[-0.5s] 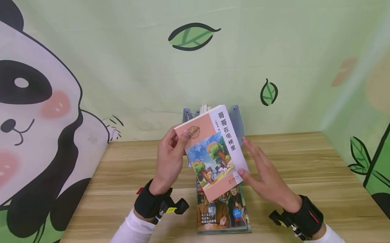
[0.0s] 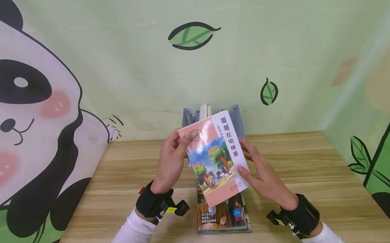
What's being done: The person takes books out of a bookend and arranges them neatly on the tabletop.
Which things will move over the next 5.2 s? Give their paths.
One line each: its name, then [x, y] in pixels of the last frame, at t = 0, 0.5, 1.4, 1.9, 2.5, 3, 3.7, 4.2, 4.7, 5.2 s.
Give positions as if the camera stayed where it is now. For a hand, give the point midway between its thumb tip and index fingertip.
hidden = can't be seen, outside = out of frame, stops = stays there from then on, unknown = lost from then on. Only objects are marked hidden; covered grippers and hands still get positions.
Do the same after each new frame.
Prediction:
peach and white paperback book: [215, 158] [217, 161] [219, 163] [215, 163] [216, 159] [218, 160] [221, 165] [220, 168] [221, 171] [221, 173]
left hand: [190, 132] [191, 133] [193, 135] [190, 134] [193, 147] [198, 154] [197, 157] [197, 158] [197, 161] [198, 163]
right hand: [235, 151] [234, 152] [236, 152] [237, 152] [239, 152] [239, 154] [236, 158] [235, 161] [236, 164] [235, 164]

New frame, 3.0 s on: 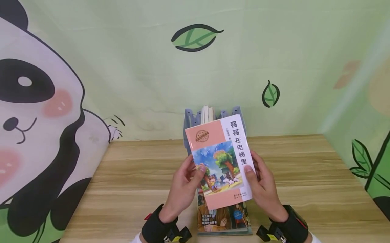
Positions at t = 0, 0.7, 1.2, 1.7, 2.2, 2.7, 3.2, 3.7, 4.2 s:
peach and white paperback book: [219, 161] [223, 167] [222, 169] [222, 172] [222, 175] [223, 177] [222, 179] [222, 181] [222, 184]
left hand: [200, 155] [198, 158] [198, 160] [198, 162] [199, 164] [200, 165] [200, 167] [201, 169] [201, 172]
right hand: [241, 155] [238, 160] [236, 162] [237, 165] [237, 166] [235, 168] [234, 167] [233, 169] [232, 172]

